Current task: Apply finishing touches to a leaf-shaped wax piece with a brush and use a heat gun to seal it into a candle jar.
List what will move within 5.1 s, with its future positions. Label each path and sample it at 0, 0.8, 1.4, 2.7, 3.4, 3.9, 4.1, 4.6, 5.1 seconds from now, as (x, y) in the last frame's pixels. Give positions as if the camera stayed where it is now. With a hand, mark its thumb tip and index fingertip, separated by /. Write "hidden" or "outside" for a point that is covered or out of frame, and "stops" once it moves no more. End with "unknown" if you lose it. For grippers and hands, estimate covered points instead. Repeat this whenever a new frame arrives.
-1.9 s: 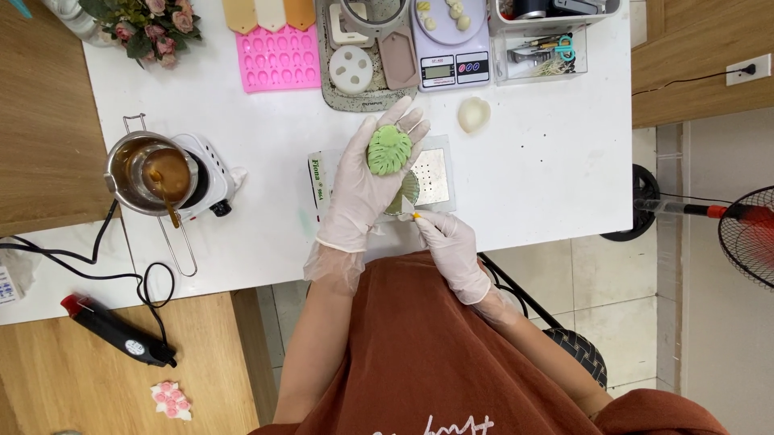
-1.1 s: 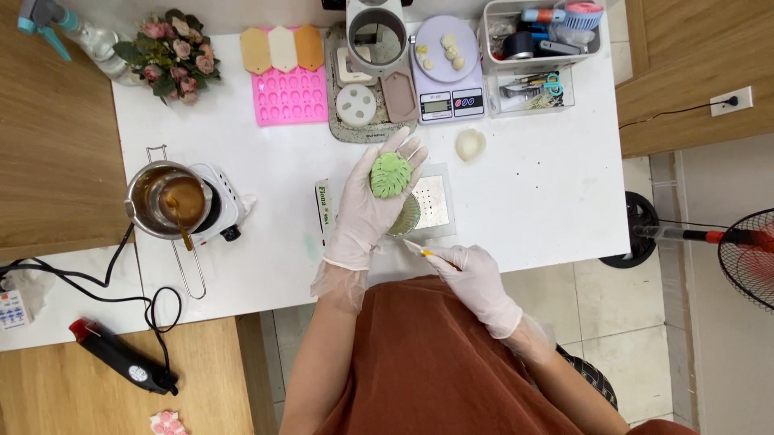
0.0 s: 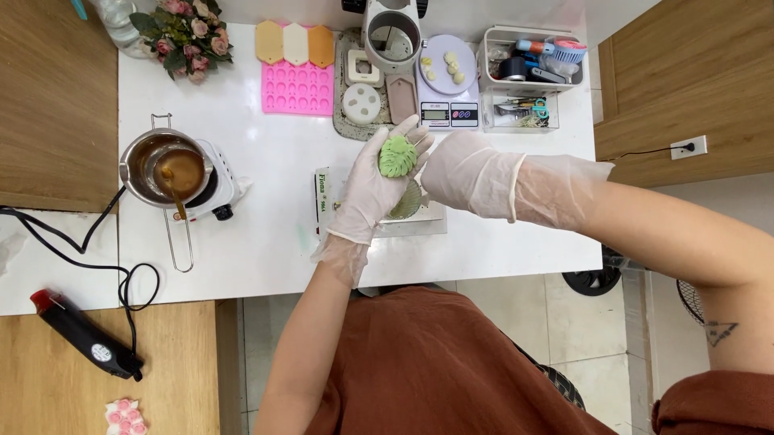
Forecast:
green leaf-shaped wax piece: (397, 157) (393, 157) (342, 183) (366, 176) (364, 177) (364, 178) (365, 179) (374, 187) (390, 183)
yellow-handled craft tool: hidden hidden hidden (413, 235) (407, 225) (416, 218) (422, 232) (438, 213) (435, 197)
left hand: (382, 127)/(415, 118) (378, 129)/(410, 119) (320, 155)/(349, 140) (354, 146)/(385, 141) (353, 145)/(383, 138) (352, 147)/(383, 140) (350, 149)/(383, 141) (361, 155)/(389, 146) (383, 152)/(408, 139)
right hand: (451, 191)/(460, 188) (408, 217)/(433, 216) (417, 224)/(435, 225) (415, 243)/(420, 229) (411, 233)/(407, 238) (420, 226)/(409, 228) (425, 237)/(417, 239) (435, 223)/(434, 203) (443, 204)/(437, 182)

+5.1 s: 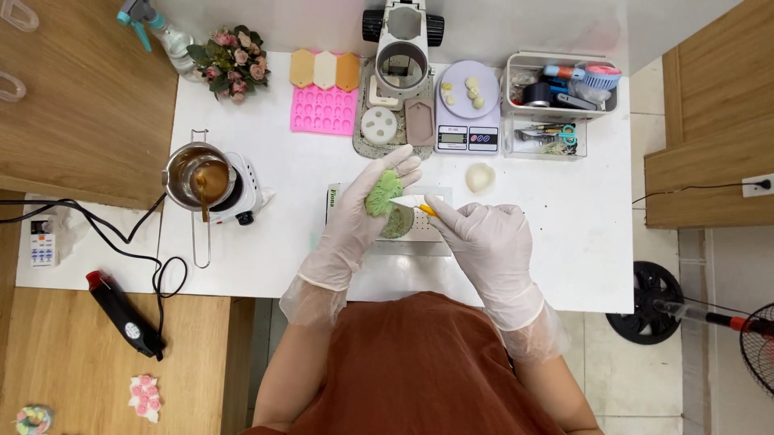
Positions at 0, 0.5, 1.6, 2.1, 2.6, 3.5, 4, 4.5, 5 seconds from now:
green leaf-shaped wax piece: (383, 192) (387, 196) (390, 193) (383, 188) (385, 192) (395, 204) stops
left hand: (376, 161)/(406, 150) (383, 164)/(412, 153) (381, 157)/(418, 155) (369, 152)/(410, 146) (368, 156)/(410, 146) (387, 166)/(421, 159) stops
right hand: (436, 218)/(431, 195) (438, 216)/(434, 195) (440, 213)/(438, 196) (444, 214)/(443, 191) (434, 212)/(433, 194) (445, 210)/(447, 186) (448, 213)/(449, 186) (444, 215)/(446, 198) (438, 225)/(439, 205)

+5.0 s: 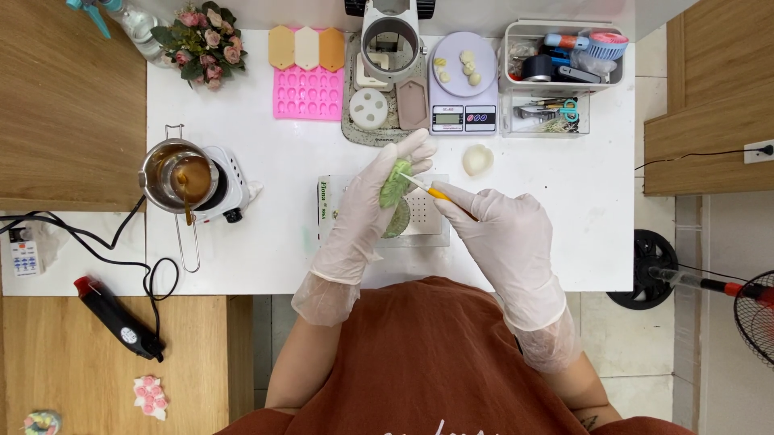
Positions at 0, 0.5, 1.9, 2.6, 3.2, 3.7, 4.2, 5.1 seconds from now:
green leaf-shaped wax piece: (395, 184) (396, 183) (370, 172) (347, 168) (369, 182) (381, 163) (354, 151) (373, 106)
yellow-handled craft tool: (439, 195) (438, 194) (437, 219) (441, 231) (441, 238) (451, 237) (462, 228) (428, 193)
left hand: (386, 146)/(420, 136) (388, 147)/(421, 135) (355, 139)/(389, 126) (351, 152)/(374, 134) (354, 153)/(389, 161) (367, 159)/(377, 130) (330, 139)/(351, 126) (384, 118)/(376, 90)
right hand: (439, 204)/(440, 183) (442, 199)/(447, 179) (444, 228)/(438, 205) (482, 242)/(445, 215) (474, 243)/(443, 224) (465, 242)/(446, 216) (467, 238)/(463, 218) (436, 217)/(431, 185)

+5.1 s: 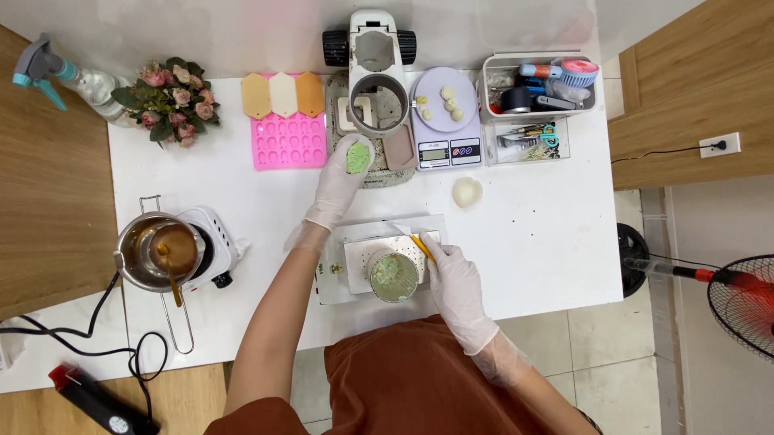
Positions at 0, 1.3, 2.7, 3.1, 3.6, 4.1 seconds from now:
green leaf-shaped wax piece: (358, 157) (250, 312) stops
yellow-handled craft tool: (421, 245) (445, 257) (405, 309) outside stops
glass candle jar with green wax: (393, 278) (393, 278) outside outside outside outside
black heat gun with red nozzle: (104, 406) (104, 406) (104, 406) (104, 406) outside outside
left hand: (370, 165)/(359, 138) (379, 295)/(327, 232) (366, 394)/(296, 420) outside outside outside
right hand: (430, 264)/(423, 232) (446, 259)/(442, 249) (405, 262)/(410, 233) (291, 306)/(282, 277) outside outside

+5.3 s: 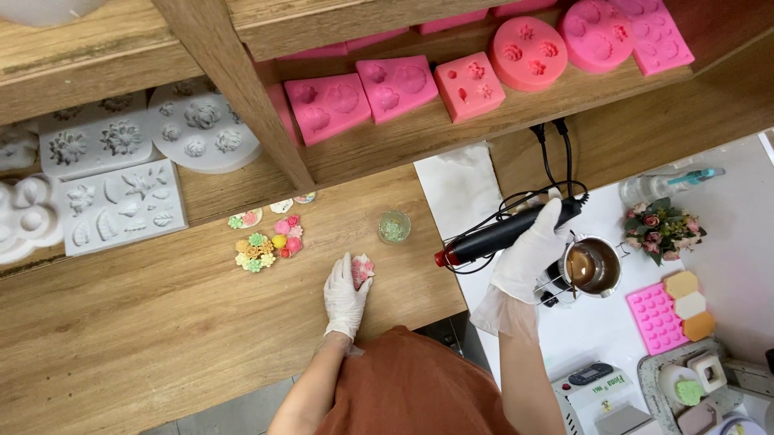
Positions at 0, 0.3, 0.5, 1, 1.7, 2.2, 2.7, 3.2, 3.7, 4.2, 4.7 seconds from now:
glass candle jar with green wax: (394, 226) (394, 226) (394, 226) (394, 226) (394, 226) (394, 226) (394, 226) (397, 222) (406, 242) (406, 248) (406, 248)
black heat gun with red nozzle: (505, 233) (522, 246) (515, 250) (492, 208) (462, 199) (478, 203) (464, 229) (461, 235) (459, 241) (460, 242) (436, 209)
pink and white floral wax piece: (362, 269) (331, 245) (325, 230) stops
left hand: (372, 281)/(348, 254) (345, 252)/(318, 234) (335, 233)/(316, 213) (394, 284)/(381, 274) (688, 238)/(545, 188) (427, 359)/(380, 285) (386, 249)/(350, 198) (408, 240)/(393, 200) (401, 272)/(384, 229) (390, 292)/(374, 250) (390, 299)/(377, 251)
right hand: (555, 201)/(550, 195) (573, 217)/(565, 206) (557, 220)/(556, 206) (514, 181)/(529, 174) (480, 170)/(492, 166) (517, 177)/(512, 180) (505, 210)/(504, 211) (486, 229)/(491, 227) (475, 234)/(482, 232) (479, 234)/(485, 234) (428, 199)/(454, 196)

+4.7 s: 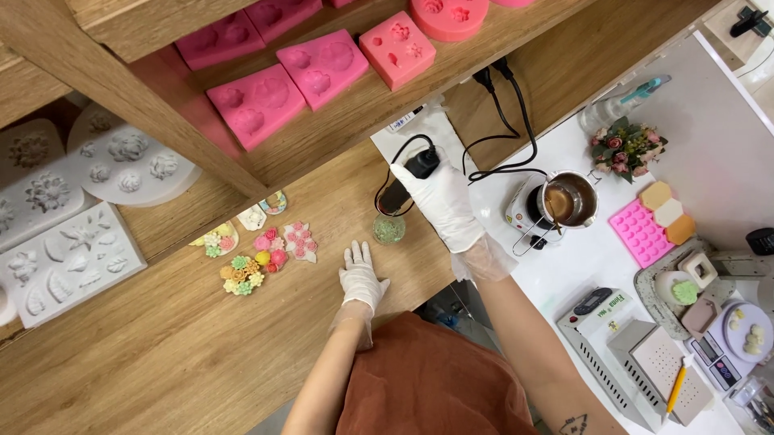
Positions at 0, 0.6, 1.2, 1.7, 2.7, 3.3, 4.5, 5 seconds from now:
black heat gun with red nozzle: (406, 181) (392, 176) (391, 177) (413, 178) (457, 190) (463, 212) (459, 268) (459, 263)
right hand: (393, 169)/(418, 160) (372, 169)/(399, 143) (370, 169)/(399, 141) (395, 169)/(420, 146) (451, 172)/(470, 168) (473, 192)/(481, 190) (464, 271)/(476, 257) (467, 265)/(485, 252)

